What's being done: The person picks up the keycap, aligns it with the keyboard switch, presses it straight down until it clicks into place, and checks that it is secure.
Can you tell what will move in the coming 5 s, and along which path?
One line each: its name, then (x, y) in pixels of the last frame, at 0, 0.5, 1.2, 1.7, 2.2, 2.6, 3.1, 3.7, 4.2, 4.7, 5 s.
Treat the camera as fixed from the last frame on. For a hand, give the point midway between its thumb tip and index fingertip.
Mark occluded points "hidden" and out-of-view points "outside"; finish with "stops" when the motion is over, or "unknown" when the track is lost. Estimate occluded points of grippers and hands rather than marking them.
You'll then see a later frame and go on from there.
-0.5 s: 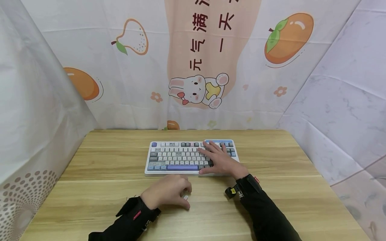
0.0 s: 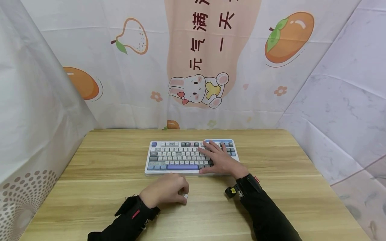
small white keycap: (186, 196) (186, 196) (183, 192) (183, 192) (183, 191) (183, 191) (183, 192) (182, 191) (182, 190) (181, 189) (175, 174)
left hand: (189, 202) (189, 200) (188, 195) (187, 195) (188, 194) (189, 194) (188, 198) (188, 197) (187, 195) (187, 192) (180, 177)

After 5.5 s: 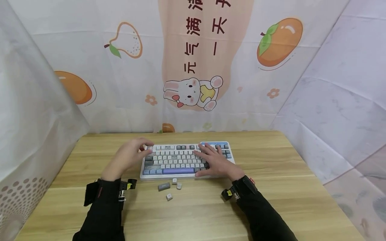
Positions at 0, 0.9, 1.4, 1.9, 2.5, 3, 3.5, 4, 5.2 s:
left hand: (156, 150) (156, 154) (157, 153) (157, 153) (157, 155) (158, 157) (159, 157) (160, 158) (169, 174)

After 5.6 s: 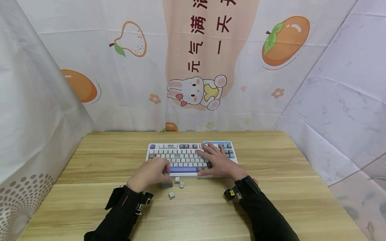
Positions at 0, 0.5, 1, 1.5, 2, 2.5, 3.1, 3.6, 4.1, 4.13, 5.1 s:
long grey keycap: (167, 185) (168, 185) (169, 185) (169, 184) (169, 185) (170, 185) (170, 184) (169, 185) (169, 185) (169, 185) (162, 173)
left hand: (173, 179) (171, 183) (171, 185) (171, 189) (172, 189) (173, 187) (172, 187) (171, 189) (171, 188) (171, 188) (166, 176)

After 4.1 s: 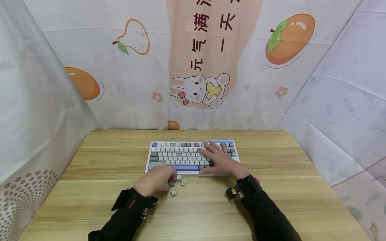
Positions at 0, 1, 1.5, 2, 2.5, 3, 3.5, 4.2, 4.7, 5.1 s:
long grey keycap: (171, 183) (164, 172) (155, 162) (152, 162) (153, 162) stops
left hand: (173, 186) (168, 174) (162, 166) (157, 165) (157, 164) (158, 165) (158, 164) (156, 170) (157, 168) (160, 167)

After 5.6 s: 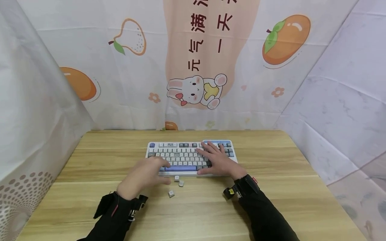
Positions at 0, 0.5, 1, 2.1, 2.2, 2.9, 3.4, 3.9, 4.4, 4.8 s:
small white keycap: (171, 193) hidden hidden (172, 187) (172, 187) (172, 185) (169, 179) (164, 168) (160, 162) (157, 156)
left hand: (173, 176) (177, 191) (176, 192) (173, 191) (173, 191) (174, 189) (172, 182) (168, 171) (164, 164) (160, 159)

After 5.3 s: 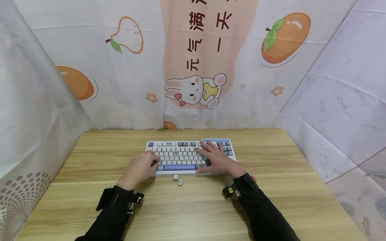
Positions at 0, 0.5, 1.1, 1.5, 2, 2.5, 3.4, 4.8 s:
left hand: (162, 164) (163, 164) (163, 164) (164, 165) (163, 165) (164, 167) (165, 170) (182, 179)

